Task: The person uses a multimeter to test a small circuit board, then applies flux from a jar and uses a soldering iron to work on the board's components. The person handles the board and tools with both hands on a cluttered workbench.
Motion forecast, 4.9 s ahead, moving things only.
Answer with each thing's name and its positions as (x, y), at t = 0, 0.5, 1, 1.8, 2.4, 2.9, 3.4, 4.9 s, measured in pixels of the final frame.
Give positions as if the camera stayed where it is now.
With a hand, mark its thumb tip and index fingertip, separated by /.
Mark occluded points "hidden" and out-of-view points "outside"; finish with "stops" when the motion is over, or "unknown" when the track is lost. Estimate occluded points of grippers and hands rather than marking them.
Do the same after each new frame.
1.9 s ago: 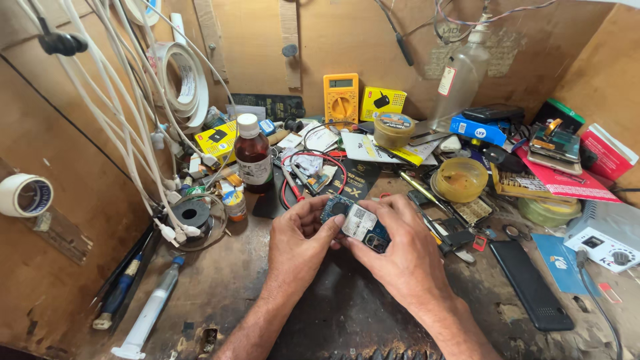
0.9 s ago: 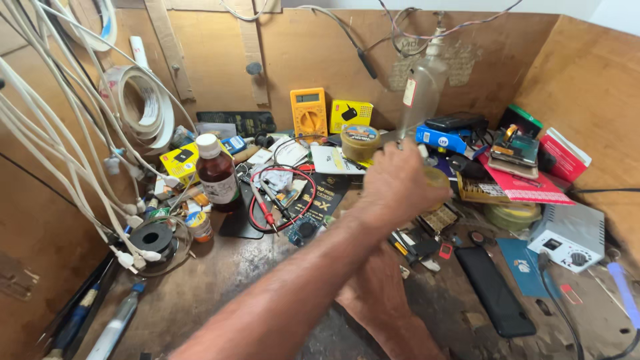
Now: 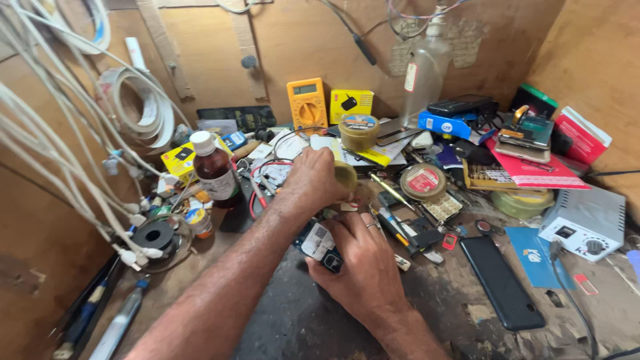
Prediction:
blue phone circuit board: (320, 244) (303, 222) (302, 222) (317, 238) (302, 221) (303, 219) (302, 219) (312, 245)
jar lid with red label: (423, 181) (434, 179) (445, 177) (343, 173) (335, 174) stops
phone front housing with keypad: (439, 206) (439, 206) (439, 206) (439, 206) (439, 206) (439, 206) (449, 197) (256, 224)
left hand: (349, 189)/(327, 169) (422, 195)/(439, 167) (435, 190)/(431, 158) (347, 193)/(334, 160) (435, 183)/(442, 177) (436, 179)/(441, 174) (430, 172)/(438, 169) (232, 195)/(271, 187)
right hand: (313, 263)/(325, 223) (316, 264)/(328, 236) (318, 264)/(327, 244) (312, 258)/(326, 220) (318, 256)/(329, 230) (317, 253)/(331, 228) (318, 251)/(330, 226) (303, 265)/(317, 233)

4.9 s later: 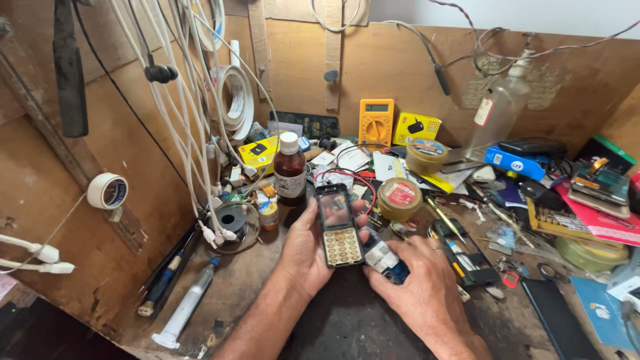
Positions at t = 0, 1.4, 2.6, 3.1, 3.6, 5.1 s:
blue phone circuit board: (381, 256) (354, 223) (356, 223) (356, 224) (355, 225) (347, 235)
phone front housing with keypad: (338, 226) (322, 211) (325, 213) (323, 216) (323, 217) (334, 246)
left hand: (312, 196)/(347, 195) (328, 213)/(342, 193) (331, 215)/(337, 192) (331, 215)/(338, 193) (326, 211)/(342, 194) (347, 221)/(348, 206)
right hand: (370, 274)/(386, 246) (342, 238)/(368, 220) (342, 234)/(371, 224) (342, 236)/(367, 216) (339, 237)/(366, 218) (371, 248)/(366, 262)

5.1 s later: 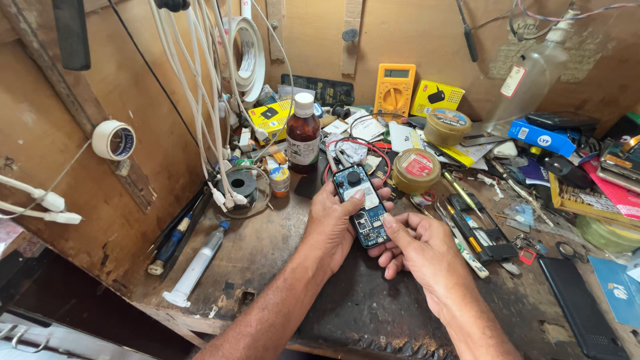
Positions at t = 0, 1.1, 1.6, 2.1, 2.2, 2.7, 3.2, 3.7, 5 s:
right hand: (387, 220)/(379, 234) (384, 224)/(379, 234) (387, 221)/(393, 232) (403, 201)/(406, 192) (439, 189)/(443, 184) (520, 205)/(525, 205) (480, 216)/(486, 214) (437, 217)/(434, 210) (432, 209)/(444, 205)

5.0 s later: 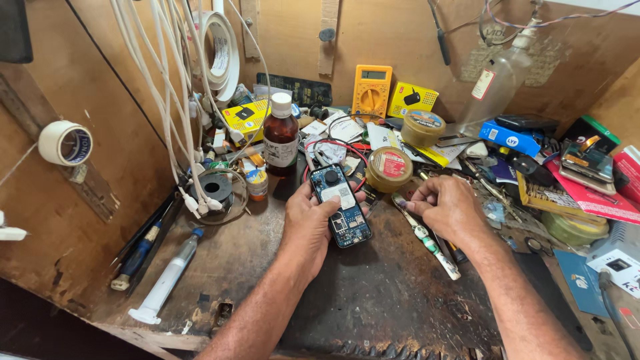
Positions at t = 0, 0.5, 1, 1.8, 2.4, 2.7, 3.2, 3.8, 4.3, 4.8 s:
blue phone circuit board: (340, 205) (341, 205) (347, 208) (361, 213) (375, 210) (375, 213) (372, 214) (365, 211) stops
phone front housing with keypad: (340, 208) (341, 208) (347, 211) (361, 216) (376, 214) (375, 216) (372, 218) (365, 215) stops
small metal shield plate: hidden hidden hidden hidden hidden hidden (378, 205) (373, 207) (363, 204) (361, 203)
left hand: (338, 198)/(340, 175) (339, 200)/(340, 176) (348, 202)/(348, 179) (370, 215)/(365, 180) (366, 212)/(360, 185) (361, 212)/(359, 188) (358, 214)/(358, 183) stops
right hand: (409, 209)/(420, 205) (415, 216)/(420, 206) (416, 188)/(423, 186) (411, 184)/(409, 181) (412, 195)/(413, 194) (423, 183)/(425, 180) (383, 205)/(379, 198) (379, 215)/(380, 204) (368, 210)/(373, 178) (365, 212)/(370, 176)

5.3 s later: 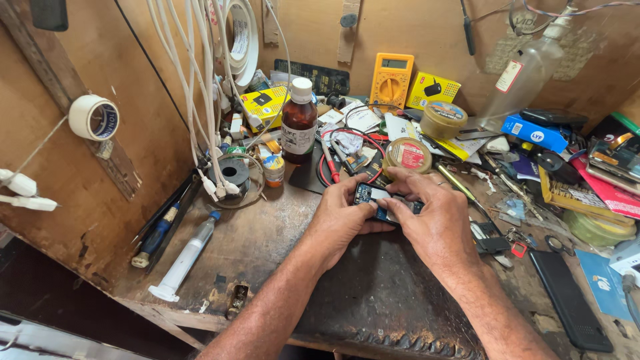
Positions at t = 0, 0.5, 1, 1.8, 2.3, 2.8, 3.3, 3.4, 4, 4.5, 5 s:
blue phone circuit board: (383, 204) (387, 206) (374, 202) (370, 202) (392, 205) (391, 208) (381, 212) (380, 210) (377, 210) (381, 212) (376, 216)
phone front housing with keypad: (383, 208) (387, 210) hidden hidden (392, 209) (391, 211) (381, 215) (380, 214) (377, 213) (381, 215) (376, 219)
left hand: (375, 204)/(373, 175) (374, 207)/(371, 175) (372, 206)/(376, 183) (371, 208)/(375, 185) (369, 197)/(374, 180) (363, 180)/(367, 176) (372, 200)/(365, 174) (372, 201)/(366, 174) (367, 198)/(362, 170) (371, 197)/(369, 175) (379, 194)/(370, 179)
right hand: (384, 203)/(391, 167) (395, 207)/(395, 180) (393, 218)/(387, 201) (378, 225)/(377, 191) (414, 205)/(415, 186) (406, 209)/(414, 199) (391, 223)/(409, 191) (377, 234)/(394, 194) (386, 228)/(416, 194) (372, 246)/(401, 202) (369, 249)/(392, 207)

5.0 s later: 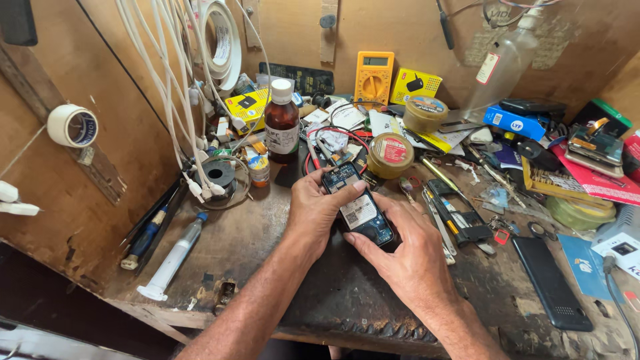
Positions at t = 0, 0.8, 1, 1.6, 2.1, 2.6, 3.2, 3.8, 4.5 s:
blue phone circuit board: (358, 207) (352, 202) (352, 203) (347, 194) (356, 208) (359, 207) (354, 204) stops
left hand: (360, 185)/(352, 171) (353, 188)/(351, 175) (354, 192)/(352, 178) (355, 199)/(352, 178) stops
right hand: (352, 239)/(372, 197) (333, 246)/(360, 184) (333, 241)/(361, 180) (331, 252)/(353, 187) (335, 241)/(360, 186) (347, 228)/(364, 195) (339, 237)/(354, 190) (356, 219)/(366, 199) (345, 228)/(357, 189)

